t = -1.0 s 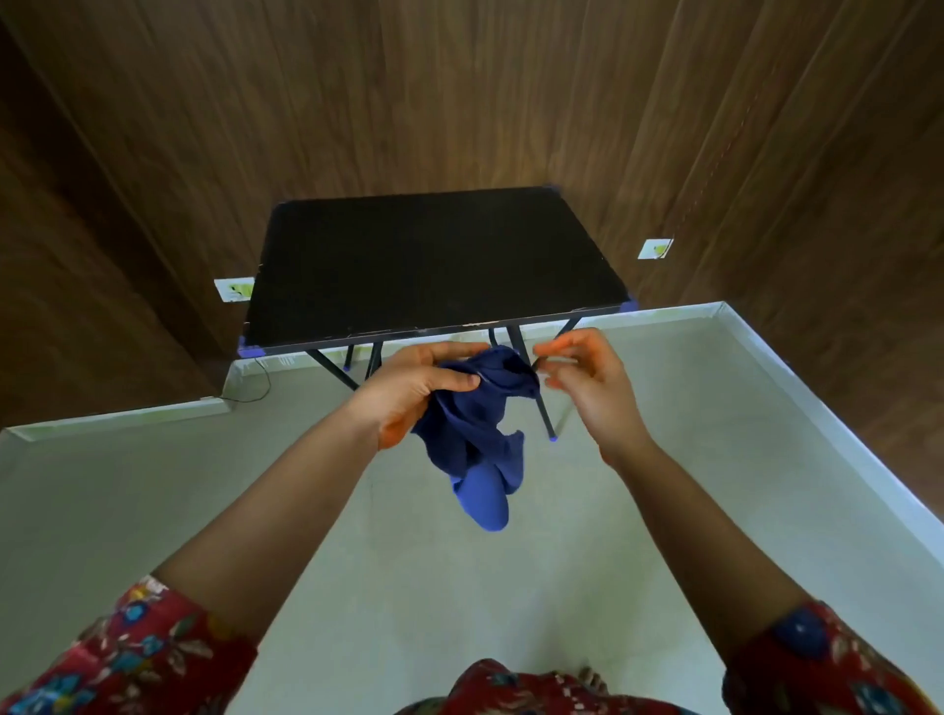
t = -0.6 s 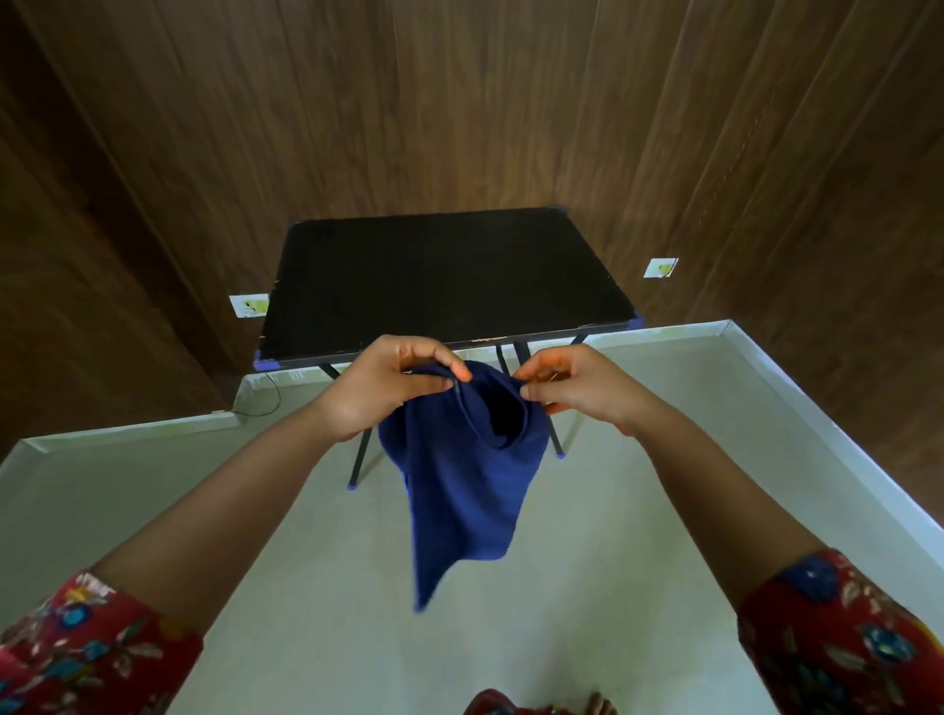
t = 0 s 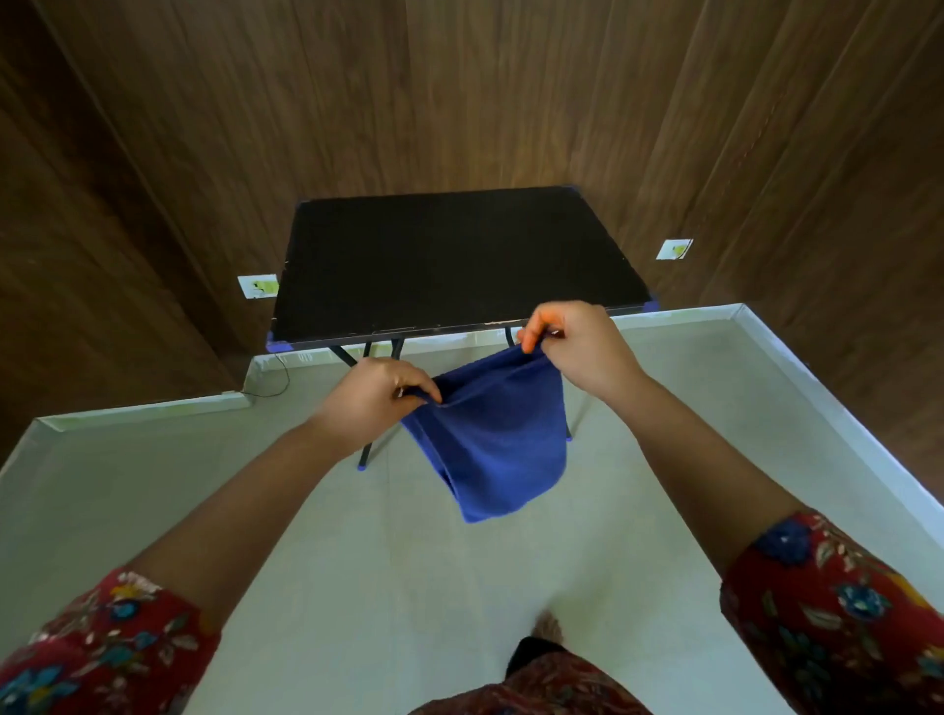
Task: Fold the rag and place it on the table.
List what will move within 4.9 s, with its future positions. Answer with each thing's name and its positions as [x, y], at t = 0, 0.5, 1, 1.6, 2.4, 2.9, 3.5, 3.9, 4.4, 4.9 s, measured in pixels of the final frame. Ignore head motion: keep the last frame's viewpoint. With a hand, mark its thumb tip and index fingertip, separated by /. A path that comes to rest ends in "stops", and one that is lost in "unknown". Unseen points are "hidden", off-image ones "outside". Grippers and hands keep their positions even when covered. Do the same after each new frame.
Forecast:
blue rag: [494, 432] [480, 371] [508, 338] [487, 377] [507, 325] [495, 371] [466, 356] [480, 339] [495, 318] [501, 340]
left hand: [416, 398]/[441, 398] [403, 330]/[433, 327] [422, 311]/[444, 298] [437, 342]/[435, 345] [454, 303]/[459, 323] [451, 368]/[455, 348] [436, 334]/[450, 336] [461, 320]/[465, 322] [445, 287]/[481, 299] [487, 305]/[485, 304]
right hand: [546, 338]/[522, 347] [526, 330]/[536, 323] [553, 272]/[542, 251] [521, 341]/[510, 342] [544, 306]/[534, 313] [532, 373]/[513, 354] [525, 361]/[505, 348] [499, 328]/[496, 335] [489, 352]/[469, 343] [513, 311]/[521, 302]

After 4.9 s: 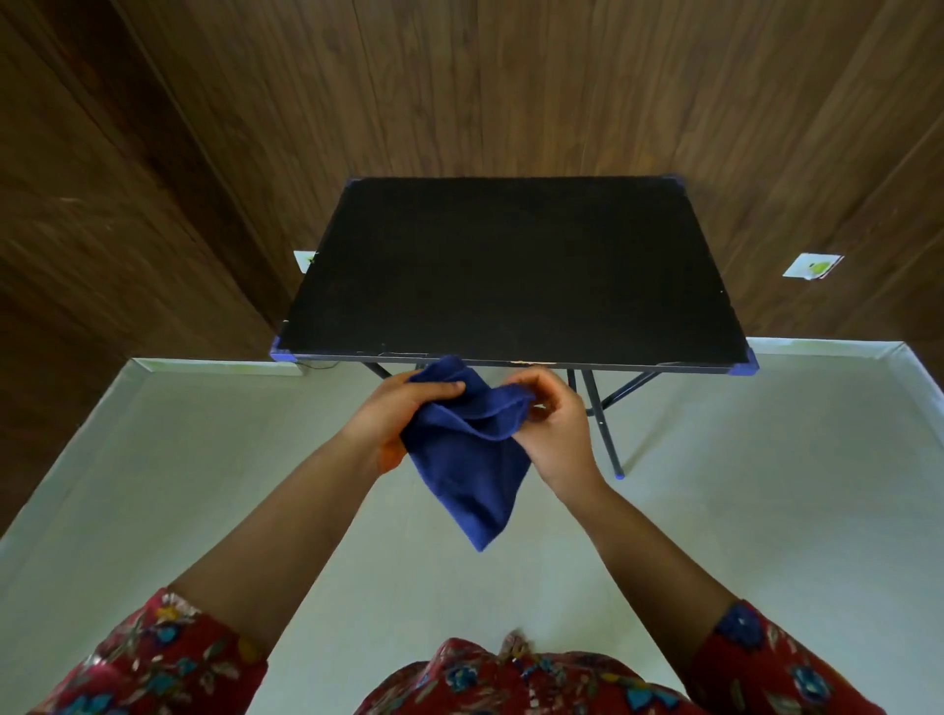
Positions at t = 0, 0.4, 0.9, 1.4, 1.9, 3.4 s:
blue rag: [470, 447] [481, 434] [488, 395] [480, 378] [464, 330] [480, 301]
left hand: [465, 390]/[466, 384] [428, 401]/[470, 380] [453, 407]/[446, 365] [421, 307]/[432, 318] [428, 287]/[430, 295] [442, 306]/[441, 276]
right hand: [493, 410]/[505, 402] [504, 406]/[489, 393] [518, 365]/[533, 333] [529, 307]/[527, 319] [503, 285]/[528, 286] [513, 292]/[520, 284]

